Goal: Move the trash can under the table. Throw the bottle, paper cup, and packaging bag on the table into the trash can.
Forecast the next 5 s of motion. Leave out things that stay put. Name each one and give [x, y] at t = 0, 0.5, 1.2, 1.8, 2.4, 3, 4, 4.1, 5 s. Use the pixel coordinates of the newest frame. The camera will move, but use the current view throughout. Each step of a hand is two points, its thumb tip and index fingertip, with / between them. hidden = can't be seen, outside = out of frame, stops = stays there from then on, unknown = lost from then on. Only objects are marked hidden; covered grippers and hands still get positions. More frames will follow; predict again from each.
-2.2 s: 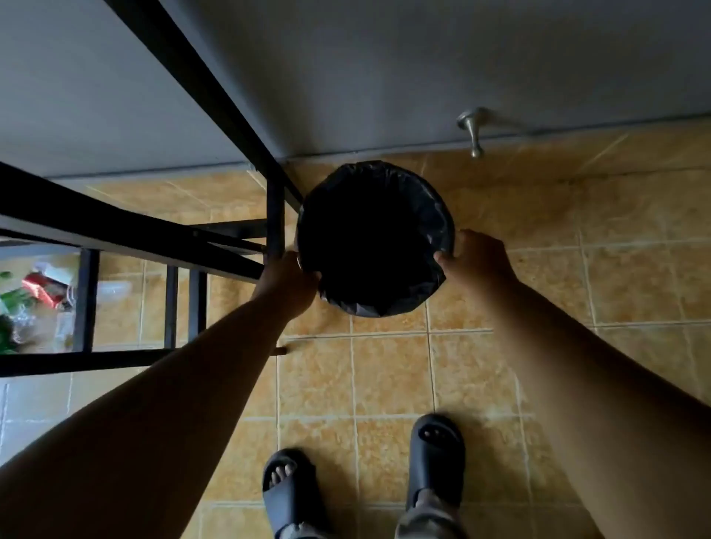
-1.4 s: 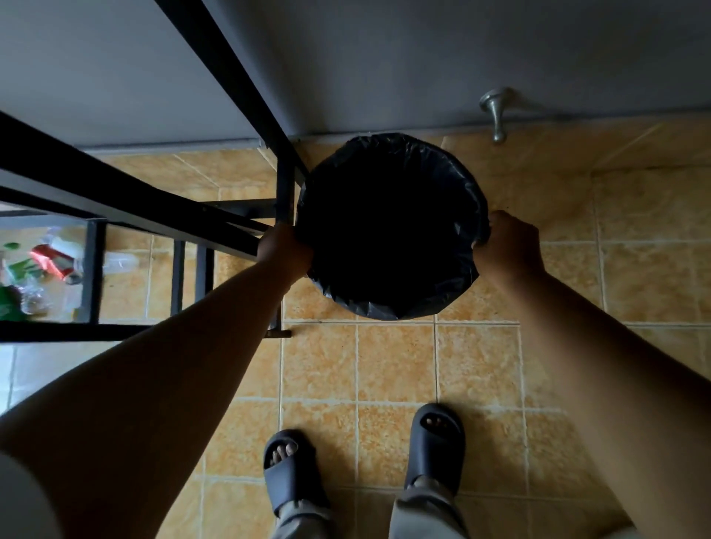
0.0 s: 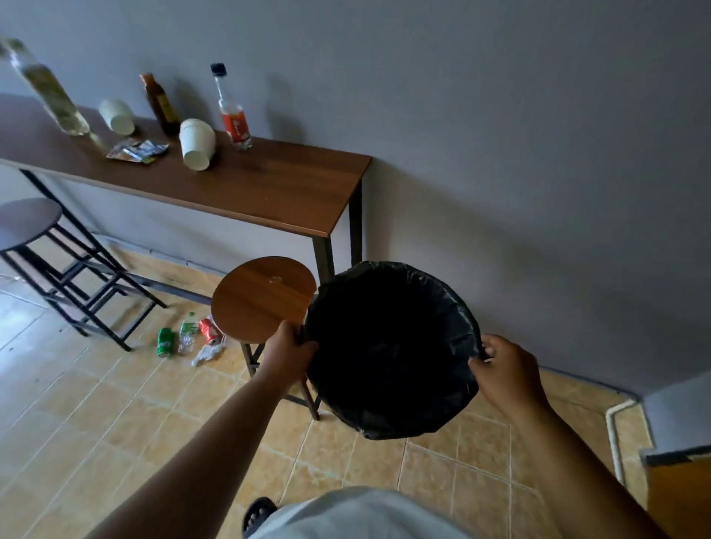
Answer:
trash can with black liner: [393, 349] [248, 330] [36, 343] [3, 276] [11, 243] [12, 233] [28, 229] [30, 229] [41, 232]
clear bottle with yellow cap: [50, 92] [50, 92] [50, 92] [50, 92] [50, 92] [50, 92] [50, 92] [49, 88] [25, 224]
left hand: [314, 344]/[306, 332] [163, 354]/[152, 341] outside outside outside outside outside outside outside
right hand: [474, 358]/[473, 338] [329, 318]/[325, 300] [127, 304]/[120, 287] [76, 245]/[74, 240] [71, 227]/[82, 221] [60, 223]/[82, 215] [30, 102]/[70, 91] [32, 99]/[72, 89] [18, 237]/[41, 227]

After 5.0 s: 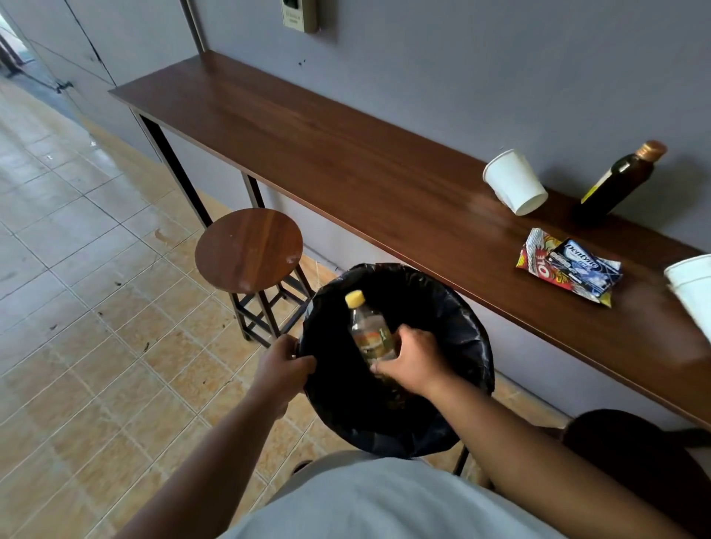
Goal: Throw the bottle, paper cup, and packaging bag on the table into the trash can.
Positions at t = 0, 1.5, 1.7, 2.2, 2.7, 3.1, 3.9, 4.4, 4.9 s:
trash can with black liner: [397, 360] [455, 387] [457, 385] [456, 384] [453, 383] [450, 385] [463, 391] [496, 411] [516, 417]
clear bottle with yellow cap: [373, 339] [438, 398] [439, 397] [439, 399] [435, 397] [428, 398] [446, 396] [480, 413] [502, 418]
colorful snack wrappers: [570, 267] [562, 257] [563, 255] [547, 268] [453, 320] [433, 370] [457, 385] [494, 404] [515, 410]
stacked white paper cups: [694, 289] [694, 289] [694, 289] [694, 289] [694, 289] [694, 289] [694, 289] [710, 291] [702, 285]
left hand: [311, 365]/[310, 353] [364, 362]/[366, 363] [367, 359]/[369, 360] [367, 358]/[369, 355] [366, 357]/[369, 357] [364, 360]/[368, 355] [379, 359]/[384, 354] [408, 370]/[417, 369] [427, 371]/[434, 364]
right hand: [372, 366]/[393, 348] [548, 280]/[562, 253] [566, 271]/[560, 263] [560, 289]/[558, 278] [487, 348]/[480, 328] [456, 381]/[449, 373] [515, 355]/[522, 329] outside [702, 321]/outside

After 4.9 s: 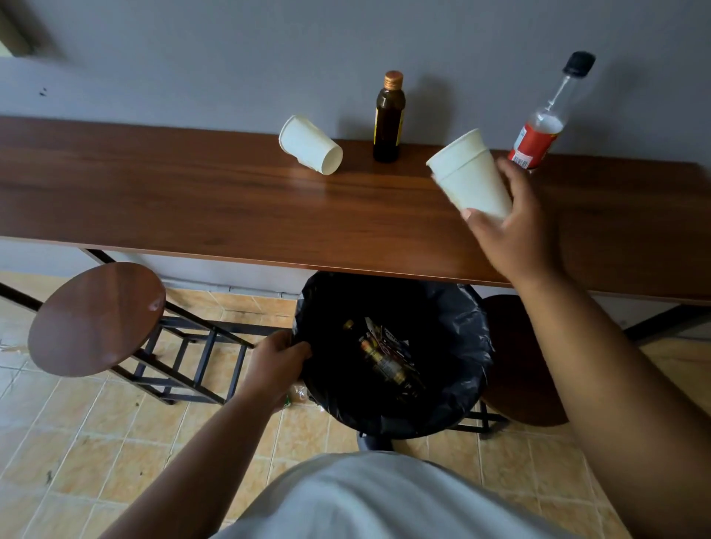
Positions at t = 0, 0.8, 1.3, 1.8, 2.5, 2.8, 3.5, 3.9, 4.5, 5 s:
trash can with black liner: [393, 350] [383, 356] [385, 348] [385, 346] [372, 355] [368, 363] [356, 353] [351, 351] [348, 353] [353, 361]
clear bottle with yellow cap: [382, 358] [366, 359] [366, 348] [362, 346] [351, 359] [339, 364] [327, 353] [319, 354] [318, 359] hidden
colorful snack wrappers: [389, 346] [371, 345] [376, 338] [372, 334] hidden hidden [340, 338] [334, 338] [334, 343] [368, 347]
stacked white paper cups: [471, 178] [359, 387] [357, 375] [357, 374] [343, 385] [339, 397] [323, 389] [318, 389] [318, 395] [323, 402]
small brown bottle with yellow label: [389, 118] [389, 118] [389, 118] [388, 118] [357, 291] [357, 354] [358, 372] [351, 370] [352, 376] [352, 387]
white paper cup: [310, 144] [310, 144] [310, 144] [310, 144] [310, 144] [310, 144] [310, 144] [306, 142] [289, 199] [331, 351]
left hand: [306, 352]/[310, 342] [299, 362]/[304, 356] [298, 354]/[302, 345] [297, 354]/[297, 346] [287, 362]/[291, 355] [280, 370]/[283, 364] [266, 368]/[269, 358] [262, 370]/[262, 360] [260, 377]/[260, 369] [264, 380]/[267, 366]
right hand: [468, 208]/[500, 161] [382, 345]/[391, 303] [391, 172]/[407, 146] [378, 117]/[398, 99] [354, 303]/[371, 263] [359, 378]/[361, 347] [329, 220]/[335, 210] [308, 167]/[330, 139] [308, 230]/[315, 196] [347, 369]/[345, 332]

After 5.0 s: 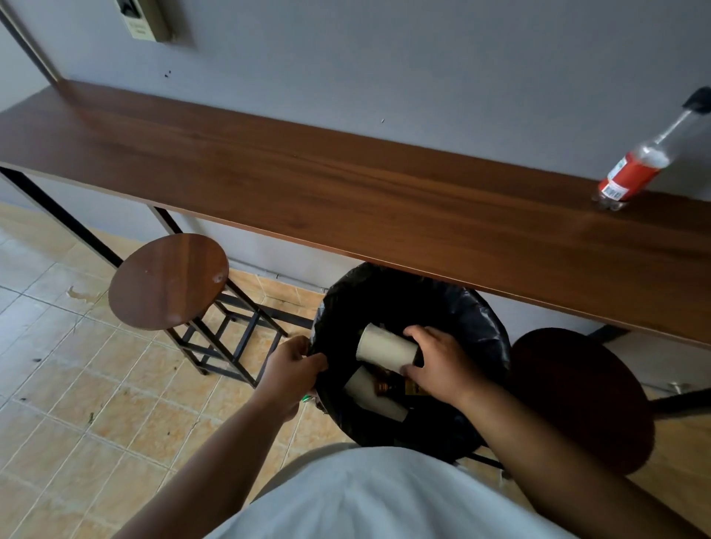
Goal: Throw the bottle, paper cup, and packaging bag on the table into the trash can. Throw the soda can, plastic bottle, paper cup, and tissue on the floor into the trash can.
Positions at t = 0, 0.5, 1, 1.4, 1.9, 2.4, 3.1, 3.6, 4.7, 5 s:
trash can with black liner: [410, 362] [432, 366] [485, 383] [498, 387] [484, 377] [443, 373] [394, 372] [328, 379] [276, 427] [257, 425]
colorful snack wrappers: [425, 352] [459, 364] [492, 375] [505, 377] [490, 367] hidden hidden hidden hidden hidden
stacked white paper cups: [373, 397] [392, 394] [435, 399] [448, 403] [436, 397] [403, 403] [362, 411] [314, 420] [281, 457] [264, 451]
small brown bottle with yellow label: [404, 388] [432, 386] [481, 398] [495, 401] [480, 391] [442, 395] [397, 398] [342, 398] [293, 438] [275, 433]
white paper cup: [387, 349] [414, 337] [467, 346] [479, 348] [460, 342] [417, 349] [369, 341] [307, 352] [266, 420] [250, 418]
clear bottle with red label and black cap: [639, 167] [639, 167] [639, 167] [648, 160] [639, 145] [448, 338] [384, 370] [328, 375] [281, 430] [264, 425]
left hand: [322, 363]/[326, 350] [344, 357]/[349, 349] [395, 359]/[402, 348] [411, 362]/[420, 349] [396, 363]/[402, 353] [357, 369]/[363, 360] [302, 387]/[307, 376] [244, 420]/[248, 406] [235, 461]/[239, 462] [218, 458]/[226, 455]
right hand: [401, 369]/[403, 333] [450, 324]/[458, 295] [608, 229]/[651, 200] [629, 166]/[677, 151] [628, 137]/[672, 125] [450, 358]/[445, 313] [413, 359]/[410, 325] [401, 347]/[401, 315] [316, 395]/[306, 383] [291, 394]/[283, 384]

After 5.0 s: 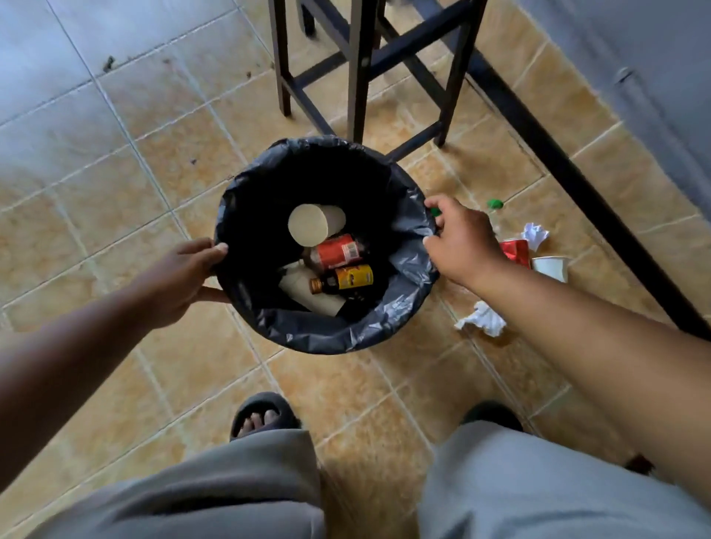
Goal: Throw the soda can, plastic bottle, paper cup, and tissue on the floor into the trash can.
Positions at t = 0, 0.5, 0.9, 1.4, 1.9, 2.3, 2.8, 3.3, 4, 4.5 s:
trash can with black liner: [328, 244] [302, 225] stops
stacked white paper cups: [308, 292] [290, 273] [302, 275] stops
small brown bottle with yellow label: [343, 280] [325, 259] [315, 262] stops
white paper cup: [317, 223] [298, 202] stops
clear bottle with red label and black cap: [331, 253] [313, 234] [304, 234] [304, 234] [304, 234] [304, 234] [304, 234] [304, 234] [304, 234] hidden
green Sprite can: hidden [425, 248] [425, 248] [425, 248] [437, 227] [439, 222] [460, 161] [274, 202] [279, 246] hidden
clear plastic bottle with green label: [472, 248] [472, 248] [472, 248] [472, 248] [469, 239] [471, 230] [485, 192] [329, 218] [342, 239] hidden
left hand: [224, 247]/[243, 253] [205, 224]/[223, 231] [264, 189]/[244, 170] [488, 227]/[476, 200] [438, 257]/[417, 228] [443, 253]/[424, 228] [464, 203]/[444, 171] [295, 237]/[263, 215] [307, 240]/[272, 220] [512, 225]/[487, 184]
right hand: [431, 236]/[425, 204] [392, 218]/[396, 185] [421, 202]/[430, 176] [488, 245]/[502, 242] [450, 279]/[469, 248] [454, 273]/[468, 252] [475, 255]/[490, 209] [348, 290]/[336, 224] [356, 255]/[361, 214] [542, 257]/[555, 234]

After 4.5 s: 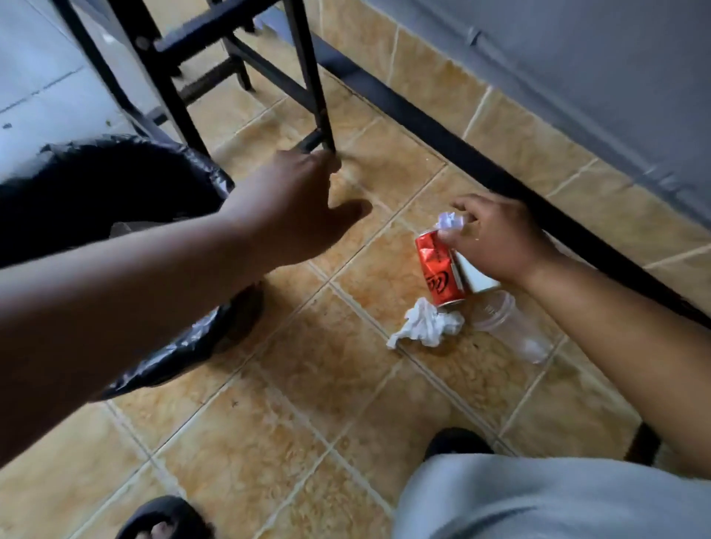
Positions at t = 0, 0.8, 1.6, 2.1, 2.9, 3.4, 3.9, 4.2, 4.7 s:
red Coca-Cola can: [440, 268] [442, 264] [388, 219] [98, 205] [131, 290] [155, 331] stops
white paper cup: [475, 273] [478, 263] [432, 220] [208, 157] [155, 206] stops
crumpled white tissue: [427, 325] [427, 325] [427, 325] [427, 325] [427, 325] [427, 325] [439, 322] [439, 321] [467, 249]
clear plastic cup: [511, 326] [511, 326] [511, 326] [511, 326] [511, 326] [511, 326] [506, 316] [501, 316] [511, 289]
left hand: [372, 197]/[338, 159] [455, 275]/[432, 282] [404, 233]/[383, 238] [118, 238]/[94, 241] [126, 280]/[95, 282] [318, 220]/[297, 182] [440, 335]/[426, 296] [422, 319]/[421, 303] [449, 245]/[447, 237]
right hand: [441, 235]/[451, 208] [473, 280]/[494, 266] [430, 245]/[446, 226] [210, 204]/[227, 149] [161, 232]/[186, 193] [383, 211]/[395, 185] [493, 331]/[521, 284] [499, 337]/[515, 303] [502, 307]/[523, 281]

